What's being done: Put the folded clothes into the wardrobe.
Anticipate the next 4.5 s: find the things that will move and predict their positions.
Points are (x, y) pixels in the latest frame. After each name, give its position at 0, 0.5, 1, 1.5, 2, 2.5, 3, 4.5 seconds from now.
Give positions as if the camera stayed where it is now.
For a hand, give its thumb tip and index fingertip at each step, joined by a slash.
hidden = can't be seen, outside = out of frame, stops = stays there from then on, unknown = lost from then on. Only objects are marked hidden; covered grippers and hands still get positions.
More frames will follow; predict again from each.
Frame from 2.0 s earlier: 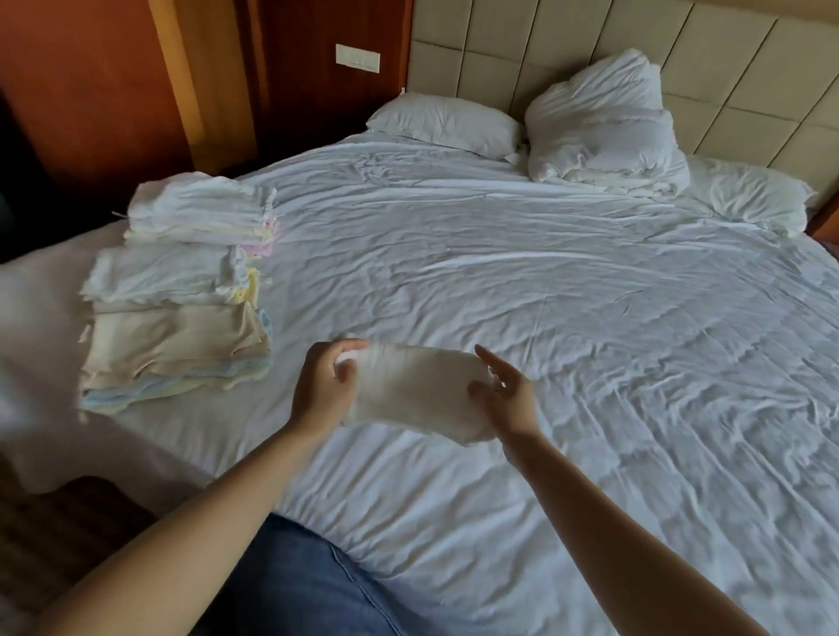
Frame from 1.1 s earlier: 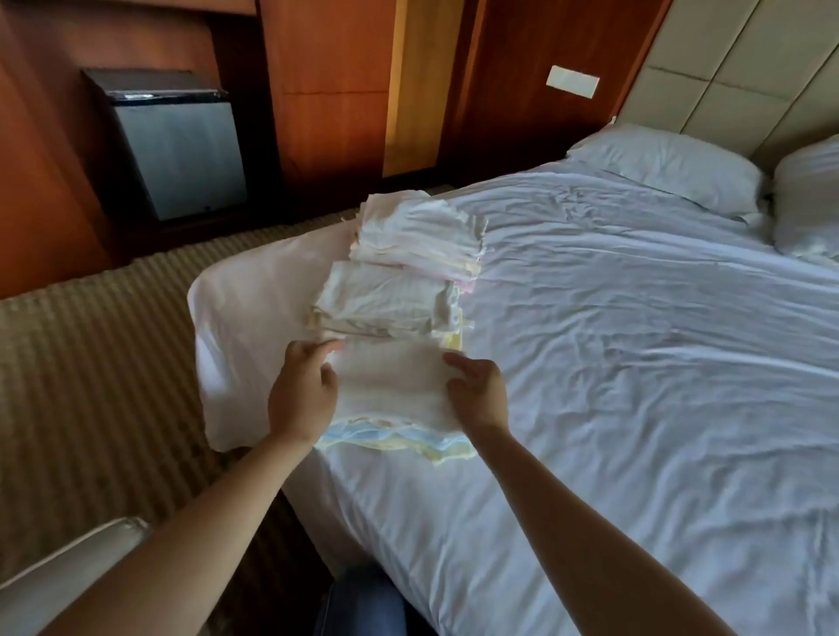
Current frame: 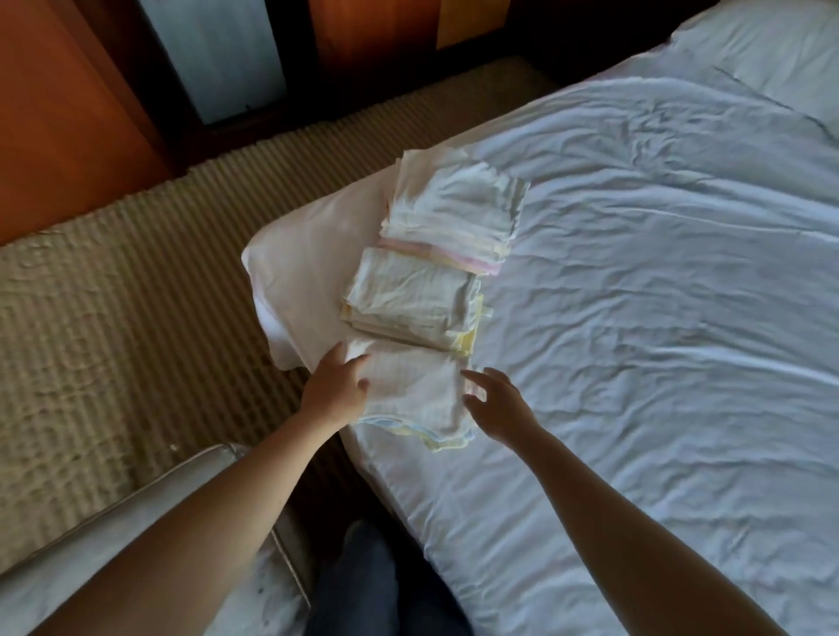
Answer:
stack of folded white and pink clothes: (455, 210) (455, 210) (455, 210) (455, 210) (453, 208) (454, 196) (422, 96) outside
left hand: (364, 375)/(367, 349) (399, 260)/(395, 228) (417, 161)/(418, 142) (422, 182)/(425, 161) (415, 192)/(417, 176) (420, 181)/(415, 168) (368, 79)/(357, 65) outside
right hand: (465, 395)/(463, 367) (513, 267)/(508, 236) (511, 182)/(523, 169) (495, 204)/(511, 184) (488, 212)/(499, 194) (492, 196)/(502, 185) (485, 100)/(493, 79) outside

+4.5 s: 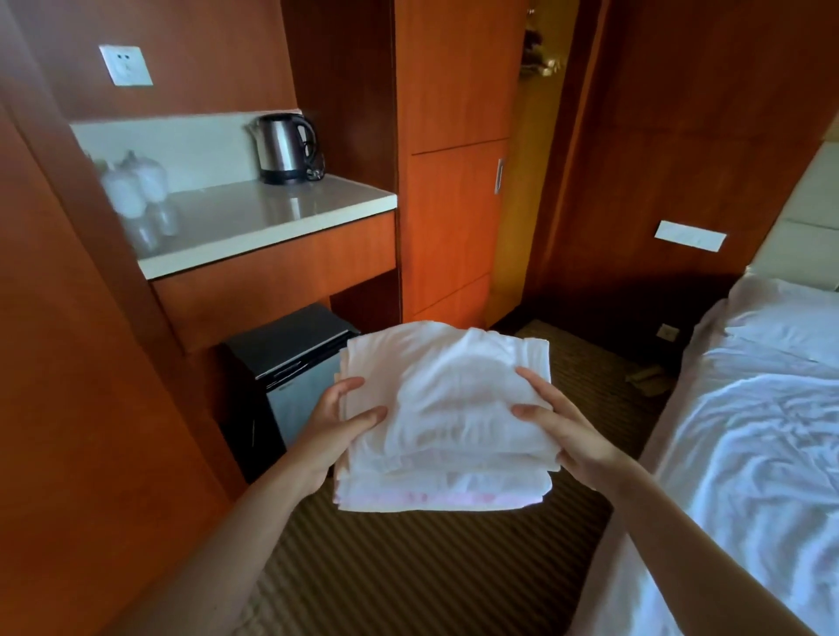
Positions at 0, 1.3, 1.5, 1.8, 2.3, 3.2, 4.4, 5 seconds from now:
stack of folded white and pink clothes: (446, 414) (553, 219) (562, 211) (579, 196) (558, 189) (491, 246) (468, 284) (468, 283)
left hand: (385, 408)/(367, 378) (531, 217)/(524, 211) (540, 213)/(534, 206) (557, 200)/(550, 194) (539, 195)/(531, 189) (482, 255)/(473, 251) (461, 288)/(453, 287) (469, 300)/(460, 288)
right hand: (511, 411)/(514, 368) (580, 216)/(591, 213) (587, 207)/(596, 205) (601, 192)/(605, 188) (573, 190)/(573, 182) (498, 244)/(493, 238) (473, 281)/(470, 275) (479, 297)/(470, 283)

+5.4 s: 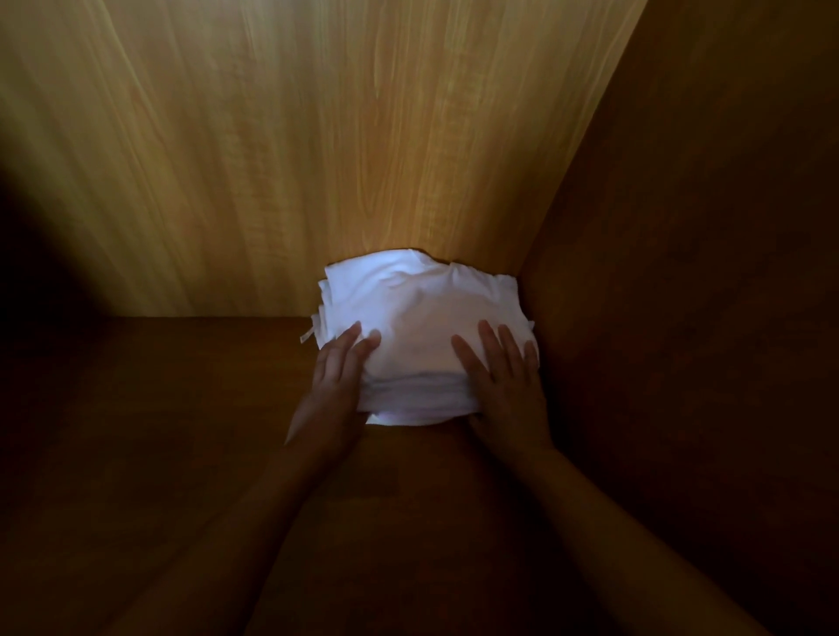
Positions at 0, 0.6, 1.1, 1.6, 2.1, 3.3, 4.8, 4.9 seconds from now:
stack of folded white and pink clothes: (419, 338) (420, 317) stops
left hand: (371, 411)/(375, 334) (381, 431)/(358, 334) unknown
right hand: (475, 406)/(461, 338) (447, 407)/(452, 317) unknown

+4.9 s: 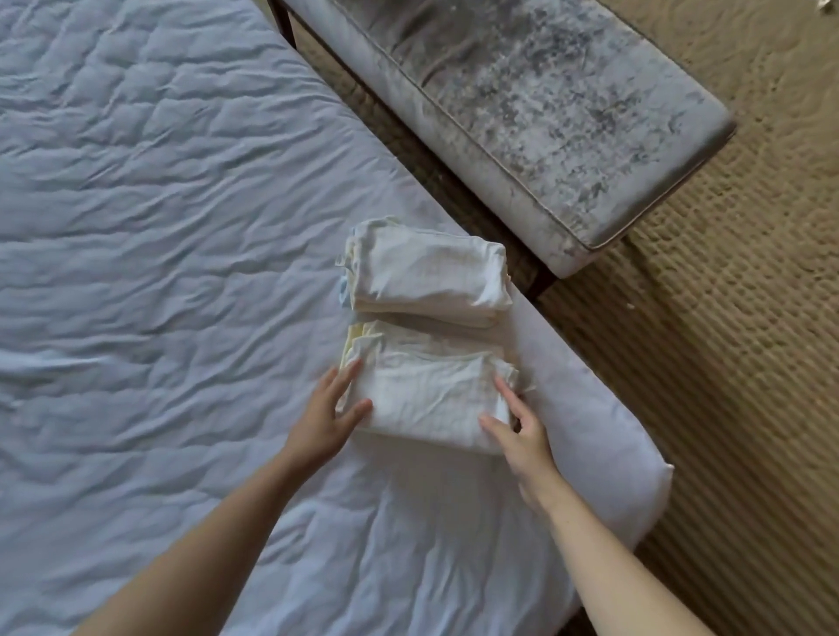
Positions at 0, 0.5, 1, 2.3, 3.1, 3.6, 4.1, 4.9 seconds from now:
stack of folded white and yellow clothes: (427, 388) (428, 386) (424, 467) hidden hidden hidden hidden outside
left hand: (367, 400)/(357, 357) (373, 397)/(365, 340) (362, 492)/(350, 414) unknown
right hand: (479, 417)/(493, 375) (475, 407)/(484, 364) (491, 483)/(495, 430) unknown

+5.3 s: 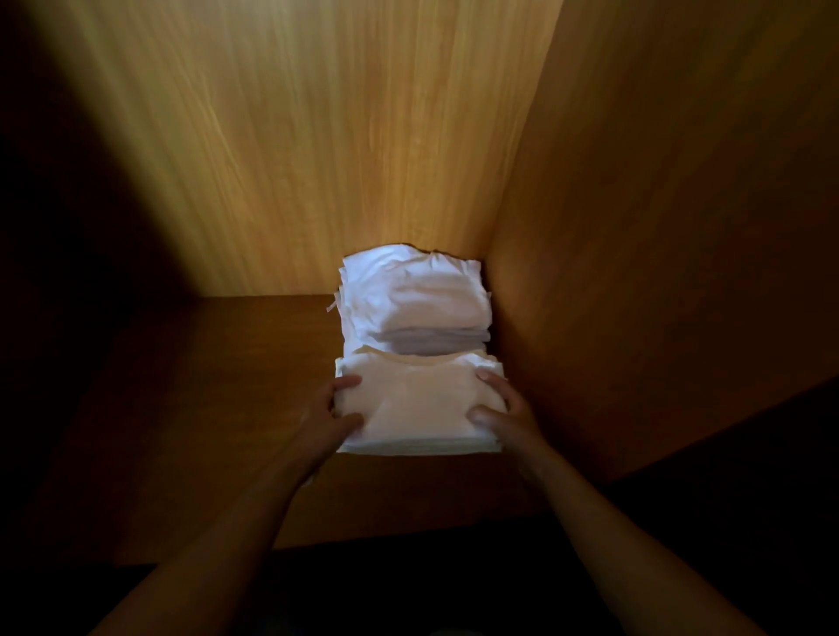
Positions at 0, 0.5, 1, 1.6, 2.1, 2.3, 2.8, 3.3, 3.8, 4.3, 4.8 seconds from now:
left hand: (360, 419)/(361, 381) (372, 425)/(363, 380) (385, 415)/(372, 373) (403, 430)/(411, 396) (402, 445)/(401, 389) (413, 440)/(395, 365) unknown
right hand: (466, 413)/(472, 375) (464, 404)/(470, 374) (466, 395)/(472, 369) (447, 440)/(452, 401) (457, 447)/(453, 390) (471, 433)/(458, 356) unknown

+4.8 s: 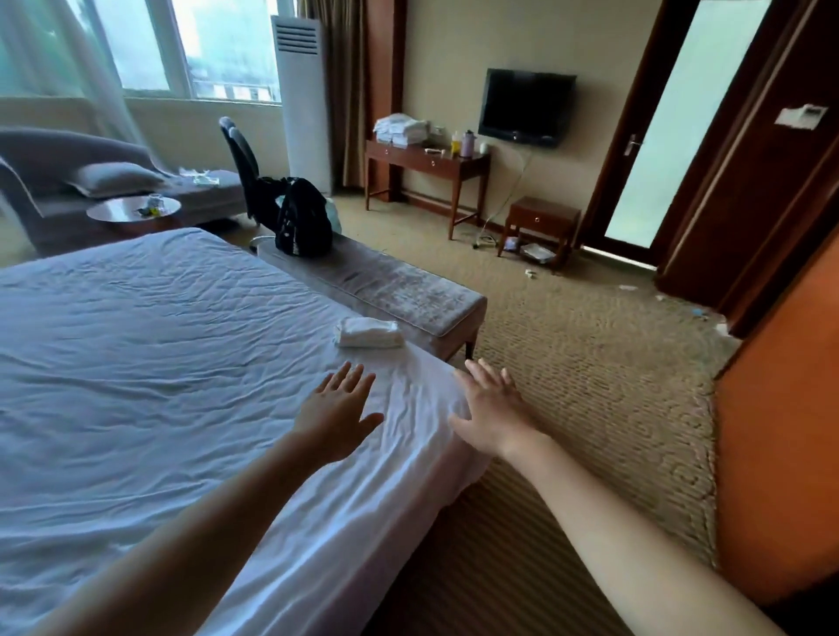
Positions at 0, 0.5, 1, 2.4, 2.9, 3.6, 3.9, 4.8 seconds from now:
folded white baby top: (368, 328) (368, 328) (368, 328) (367, 329) (362, 340) (301, 351) (261, 364) outside
stack of folded white, cream and blue clothes: (368, 333) (368, 333) (368, 333) (367, 333) (362, 345) (303, 356) (265, 370) outside
left hand: (383, 407)/(371, 363) (357, 323)/(345, 298) (352, 300)/(341, 287) (348, 336)/(347, 325) (343, 353)/(339, 342) (283, 362)/(268, 359) (237, 392)/(219, 381) outside
right hand: (449, 411)/(454, 363) (409, 324)/(411, 298) (392, 294)/(391, 282) (387, 331)/(386, 319) (379, 333)/(375, 329) (325, 338)/(313, 333) (289, 341)/(273, 338) outside

